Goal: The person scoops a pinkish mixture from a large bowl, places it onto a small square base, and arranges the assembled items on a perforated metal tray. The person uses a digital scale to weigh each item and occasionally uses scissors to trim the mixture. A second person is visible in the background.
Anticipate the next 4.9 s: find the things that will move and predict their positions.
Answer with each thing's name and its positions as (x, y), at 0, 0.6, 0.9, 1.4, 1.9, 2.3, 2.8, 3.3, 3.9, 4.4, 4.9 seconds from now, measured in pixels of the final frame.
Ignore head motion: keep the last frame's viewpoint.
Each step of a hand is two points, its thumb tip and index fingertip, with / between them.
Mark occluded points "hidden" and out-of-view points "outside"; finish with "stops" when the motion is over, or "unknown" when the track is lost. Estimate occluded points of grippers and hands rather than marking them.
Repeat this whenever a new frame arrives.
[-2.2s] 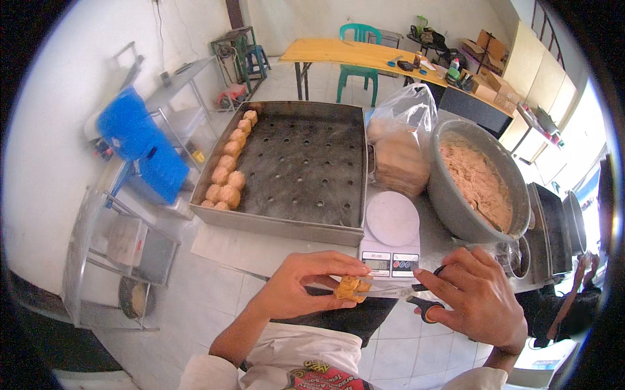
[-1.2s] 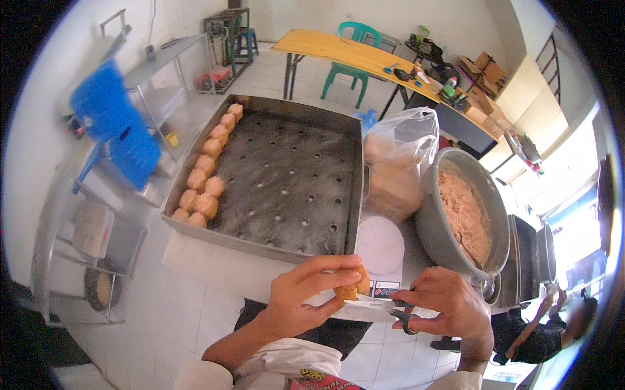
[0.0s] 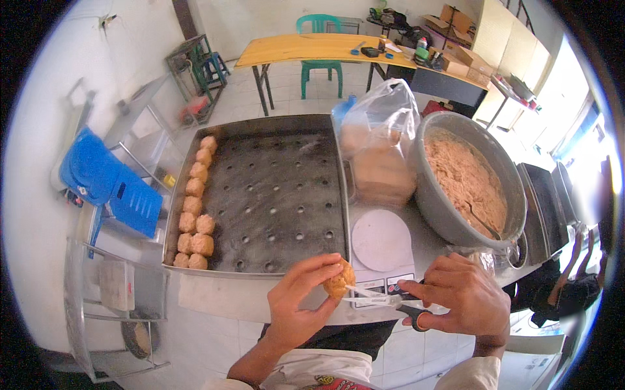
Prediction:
fried tofu cube: (339, 280) (368, 282) (351, 280) (331, 278) (330, 275) (330, 274) (331, 272) (330, 278) (324, 276) (325, 280) (327, 280)
black and orange scissors: (395, 301) (413, 305) (403, 315) (370, 321) (391, 294) (383, 301) (382, 297) (397, 284) (383, 294) (375, 300) (389, 296)
left hand: (337, 293)/(338, 268) (366, 293)/(368, 271) (354, 293)/(350, 270) (335, 289)/(332, 272) (341, 286)/(327, 261) (341, 281)/(327, 259) (344, 276)/(321, 261) (346, 292)/(328, 260) (339, 279)/(314, 269) (336, 277)/(314, 279) (343, 283)/(314, 275)
right hand: (412, 323)/(404, 283) (427, 333)/(420, 303) (415, 346)/(407, 317) (384, 351)/(388, 332) (408, 330)/(411, 295) (393, 330)/(410, 306) (398, 320)/(405, 304) (416, 314)/(417, 271) (402, 326)/(403, 287) (402, 319)/(399, 295) (417, 308)/(418, 293)

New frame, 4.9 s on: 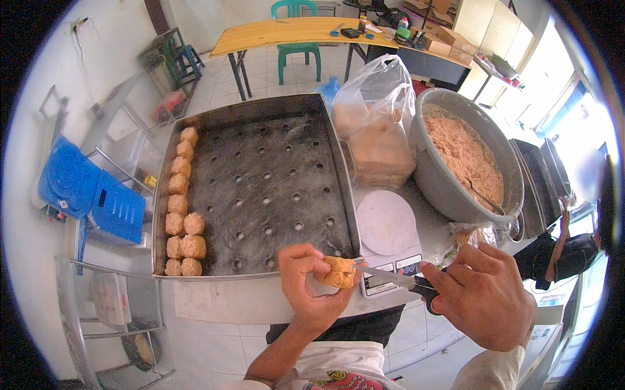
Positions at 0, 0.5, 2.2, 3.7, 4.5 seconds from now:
fried tofu cube: (337, 272) (343, 271) (350, 294) (353, 292) (357, 293)
metal fork: (485, 198) (485, 198) (473, 192) (489, 150) (482, 143)
left hand: (353, 273)/(324, 268) (360, 277)/(335, 262) (354, 310)/(343, 289) (359, 307)/(351, 285) (360, 312)/(352, 289)
right hand: (438, 292)/(438, 276) (439, 298)/(438, 281) (482, 196)/(489, 198) (494, 156)/(501, 170) (474, 144)/(483, 148)

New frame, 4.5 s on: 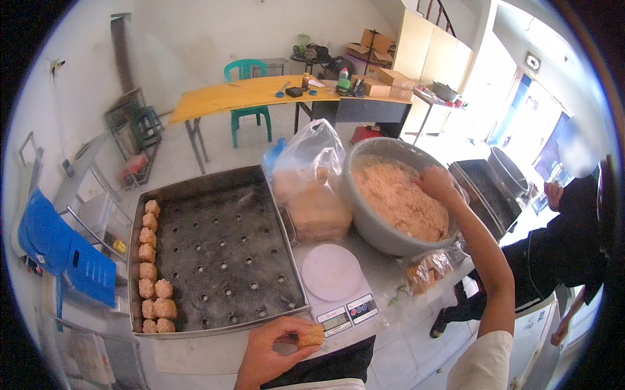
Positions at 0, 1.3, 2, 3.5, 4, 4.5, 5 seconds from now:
fried tofu cube: (311, 336) (296, 330) (306, 332) (318, 314) (305, 318) (301, 331) (297, 336)
metal fork: (416, 178) (423, 173) (408, 176) (367, 293) (423, 205) (423, 208) (426, 215)
left hand: (318, 352)/(305, 333) (309, 343)/(292, 327) (318, 346)/(301, 327) (330, 323)/(317, 294) (322, 328)/(308, 303) (325, 336)/(312, 320) (328, 340)/(312, 328)
right hand: (410, 181)/(420, 182) (425, 176)/(435, 177) (409, 176)/(420, 185) (380, 296)/(402, 296) (426, 210)/(438, 218) (425, 207)/(437, 206) (429, 214)/(443, 217)

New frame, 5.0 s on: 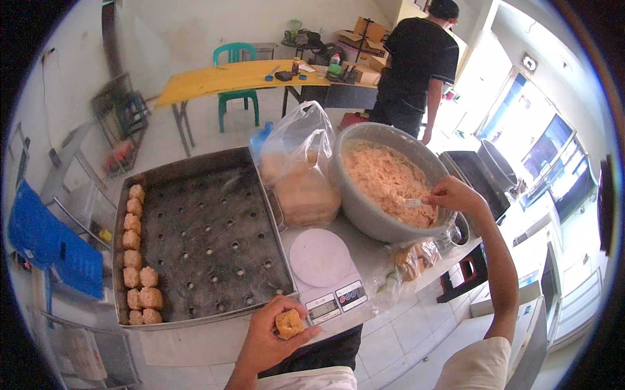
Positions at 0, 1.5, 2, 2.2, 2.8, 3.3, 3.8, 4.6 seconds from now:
fried tofu cube: (288, 324) (322, 248) (324, 264) stops
left hand: (319, 328)/(303, 316) (325, 267)/(319, 242) (283, 304)/(257, 260) (197, 335)/(170, 317) (235, 328)/(218, 317) (233, 340)/(215, 330) (234, 342)/(217, 331) (235, 345)/(220, 334)
right hand: (423, 202)/(437, 206) outside (378, 374)/(369, 357) (424, 336)/(424, 321) (378, 343)/(377, 331) (348, 326)/(354, 313) (347, 330)/(356, 294) (328, 281)/(336, 243)

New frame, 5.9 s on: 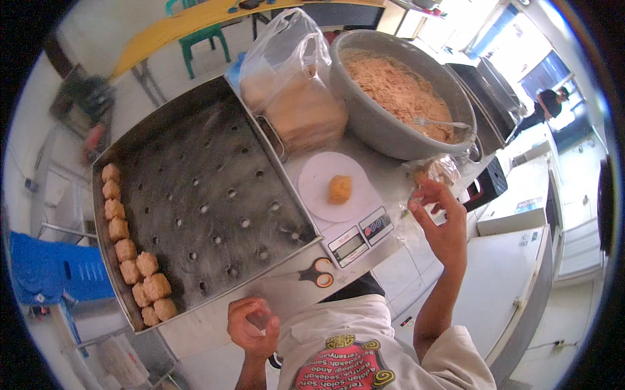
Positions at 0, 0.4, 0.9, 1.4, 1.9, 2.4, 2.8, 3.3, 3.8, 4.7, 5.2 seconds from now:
left hand: (276, 316)/(254, 304) (356, 340)/(342, 309) (453, 228)/(463, 230) (459, 325)/(470, 301) outside outside outside outside outside outside outside
right hand: (406, 208)/(418, 181) (442, 231)/(447, 220) (453, 264)/(434, 218) (551, 247)/(529, 219) outside unknown

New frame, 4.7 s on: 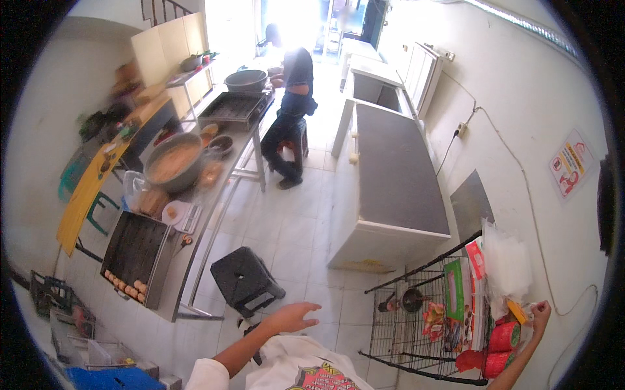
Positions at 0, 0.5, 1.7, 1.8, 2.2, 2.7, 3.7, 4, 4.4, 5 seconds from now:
clear plastic glove: hidden hidden (361, 301) (333, 302) (269, 257) (213, 227) (205, 207) (185, 199) (199, 204) (202, 200)
orange glove package: (519, 312) (524, 294) (518, 315) (518, 315) (518, 315) hidden hidden hidden hidden hidden
left hand: (319, 323)/(319, 308) (321, 327)/(323, 312) (337, 307)/(348, 288) (316, 300)/(323, 280) (260, 282)/(261, 267) (199, 241)/(200, 236) (200, 213)/(198, 213) (185, 216)/(180, 218) (201, 211)/(197, 211) (206, 201)/(199, 200)
right hand: (537, 305)/(540, 303) (538, 299)/(540, 297) (374, 292)/(384, 278) (341, 287)/(349, 271) (285, 248)/(294, 239) (232, 219)/(236, 212) (210, 196)/(208, 194) (187, 187)/(189, 179) (205, 213)/(204, 203) (207, 207)/(206, 195)

